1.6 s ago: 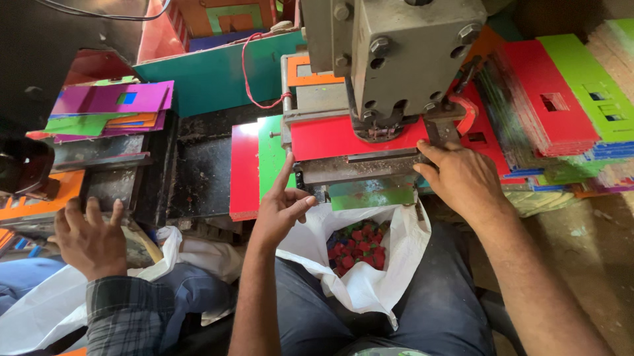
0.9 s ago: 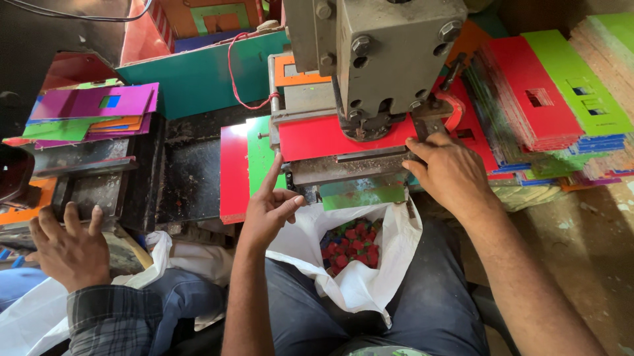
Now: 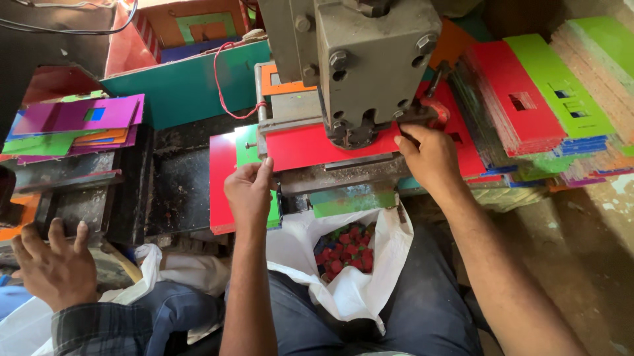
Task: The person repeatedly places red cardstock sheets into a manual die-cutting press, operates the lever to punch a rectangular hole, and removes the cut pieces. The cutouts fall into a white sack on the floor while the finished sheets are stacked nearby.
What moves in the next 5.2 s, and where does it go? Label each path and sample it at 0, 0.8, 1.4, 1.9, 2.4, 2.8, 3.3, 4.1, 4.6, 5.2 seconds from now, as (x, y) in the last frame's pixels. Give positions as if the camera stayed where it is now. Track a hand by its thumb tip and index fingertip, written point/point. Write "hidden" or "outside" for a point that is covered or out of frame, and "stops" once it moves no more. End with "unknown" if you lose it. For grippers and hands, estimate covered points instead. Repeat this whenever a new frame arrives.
red cardstock sheet: (331, 146) (332, 144) (334, 145) (332, 155) (395, 257) (492, 216) (501, 194) (456, 133) (461, 128) (461, 128)
red cardstock sheet: (222, 178) (222, 178) (222, 178) (222, 178) (222, 178) (222, 178) (222, 174) (228, 246) (271, 263) (323, 196)
left hand: (269, 161)/(272, 170) (275, 155)/(279, 167) (276, 155)/(279, 165) (273, 165)/(277, 175) (280, 235)/(288, 242) (238, 203)/(221, 186) (235, 212)/(214, 191) (227, 295)/(217, 276) (231, 317)/(223, 276) (271, 233)/(276, 197)
right hand: (396, 140)/(402, 127) (399, 136)/(402, 125) (398, 135)/(402, 124) (396, 150)/(400, 137) (441, 302)/(436, 245) (503, 282)/(517, 245) (502, 247)/(514, 222) (444, 182)/(468, 184) (466, 149)/(478, 137) (391, 193)/(386, 176)

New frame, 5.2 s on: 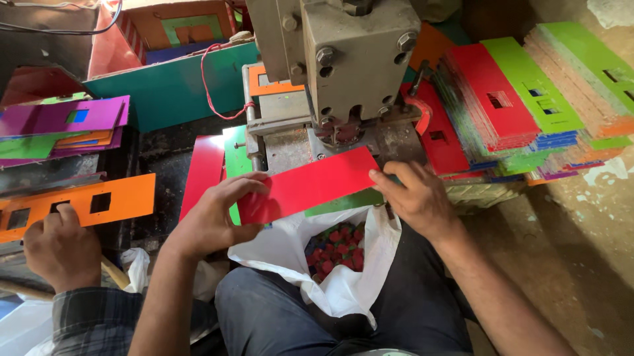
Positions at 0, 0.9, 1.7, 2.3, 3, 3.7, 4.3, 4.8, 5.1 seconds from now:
red cardstock sheet: (307, 185) (312, 171) (326, 151) (323, 141) stops
left hand: (259, 229)/(264, 194) (259, 205)/(244, 194) (277, 182)/(259, 172) (276, 165)/(259, 152) stops
right hand: (377, 189)/(372, 172) (377, 185)/(379, 170) (390, 150)/(388, 137) (387, 145)/(390, 133) stops

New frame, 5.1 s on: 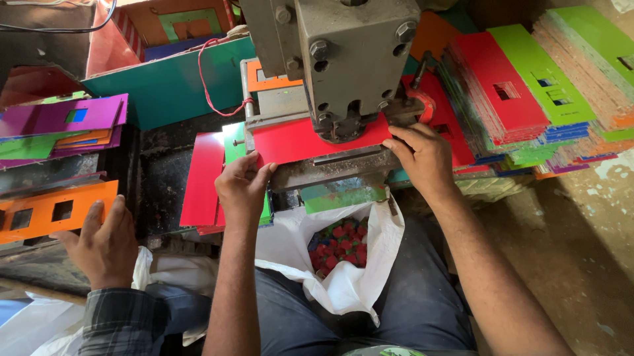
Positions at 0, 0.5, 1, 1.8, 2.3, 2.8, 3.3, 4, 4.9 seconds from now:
red cardstock sheet: (321, 141) (320, 141) (319, 143) (375, 238) (477, 219) (435, 128) stops
red cardstock sheet: (202, 179) (202, 179) (202, 179) (202, 179) (197, 175) (170, 188) (248, 197) (253, 150) (257, 151)
left hand: (271, 164)/(255, 153) (271, 165)/(256, 154) (262, 158)/(254, 151) (301, 263)/(305, 248) (214, 215)/(186, 214) (186, 236)/(155, 239) (211, 254)/(190, 211) (215, 180)/(200, 164) (215, 178)/(197, 170)
right hand: (385, 141)/(392, 126) (386, 140)/(392, 125) (384, 142)/(389, 122) (434, 265)/(430, 225) (498, 280)/(520, 248) (431, 175)/(461, 167) (384, 183)/(389, 167) (320, 168)/(317, 149) (318, 180)/(322, 154)

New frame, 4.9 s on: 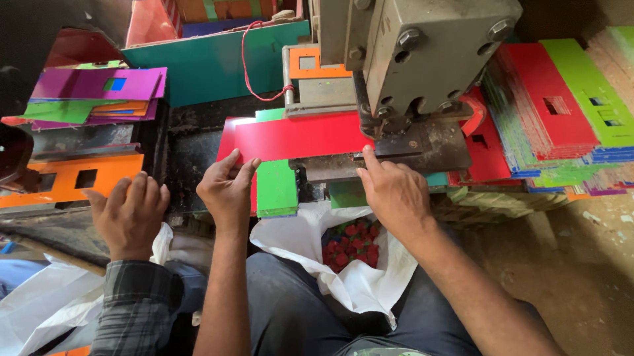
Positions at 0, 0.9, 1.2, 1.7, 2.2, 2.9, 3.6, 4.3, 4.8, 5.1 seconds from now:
red cardstock sheet: (301, 136) (304, 136) (325, 134) (364, 135) stops
left hand: (254, 160)/(236, 149) (255, 158)/(238, 148) (278, 155)/(259, 146) (315, 152)/(298, 142) (316, 152)/(299, 141) (315, 154)/(300, 150) (315, 155)/(300, 147) (314, 152)/(301, 146) (302, 142)/(286, 130) (298, 136)/(284, 130)
right hand: (358, 173)/(365, 147) (364, 176)/(370, 148) (384, 174)/(391, 146) (421, 170)/(426, 143) (419, 170)/(426, 142) (419, 170)/(425, 142) (418, 170)/(425, 141) (418, 170)/(425, 141) (423, 147)/(427, 138) (427, 131)/(432, 119)

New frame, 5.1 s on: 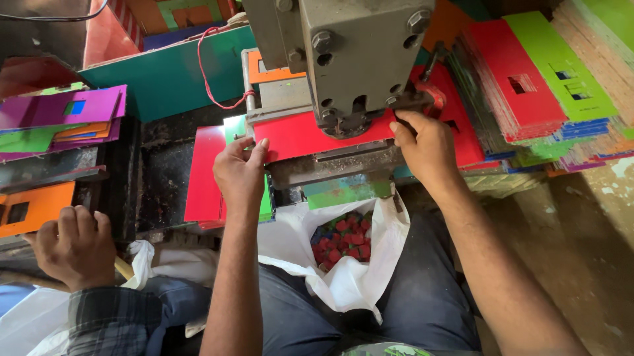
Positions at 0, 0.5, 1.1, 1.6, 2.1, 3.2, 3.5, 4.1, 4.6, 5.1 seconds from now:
red cardstock sheet: (323, 136) (320, 136) (325, 139) (375, 261) (497, 209) (448, 116) stops
red cardstock sheet: (203, 174) (203, 174) (203, 174) (203, 174) (203, 170) (240, 197) (260, 182) (263, 154) (263, 142) (263, 143)
left hand: (263, 142)/(250, 137) (263, 142)/(253, 136) (264, 146)/(255, 141) (312, 246)/(314, 235) (220, 205)/(193, 202) (209, 254)/(185, 213) (223, 229)/(208, 192) (212, 187)/(195, 176) (210, 174)/(199, 172) (204, 175)/(198, 170)
right hand: (392, 124)/(398, 111) (390, 125)/(394, 113) (390, 130)/(391, 115) (427, 307)/(413, 242) (500, 269)/(515, 228) (442, 133)/(452, 126) (334, 185)/(332, 162) (327, 163)/(322, 149) (325, 161)/(326, 148) (328, 170)/(329, 147)

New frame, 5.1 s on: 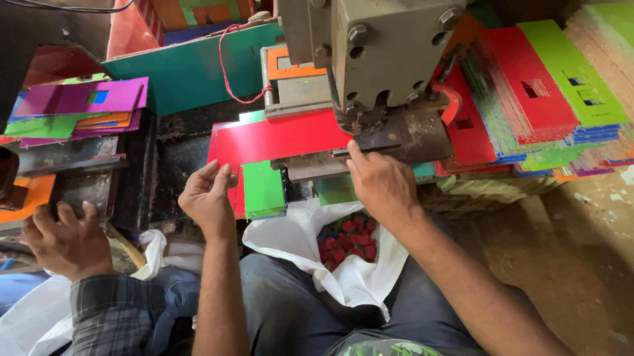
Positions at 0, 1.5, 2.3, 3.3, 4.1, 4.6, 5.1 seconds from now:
red cardstock sheet: (285, 137) (344, 133) (341, 131) (349, 131) (349, 127) (349, 128) (344, 130)
left hand: (226, 166)/(219, 161) (296, 195)/(274, 153) (293, 194)/(273, 150) (293, 191)/(279, 151) (293, 181)/(278, 147) (280, 156)/(280, 148) (284, 140)/(287, 150)
right hand: (349, 165)/(351, 143) (409, 160)/(413, 137) (408, 159)/(411, 136) (415, 160)/(418, 136) (418, 148)/(419, 127) (418, 135)/(421, 129) (411, 128)/(415, 128)

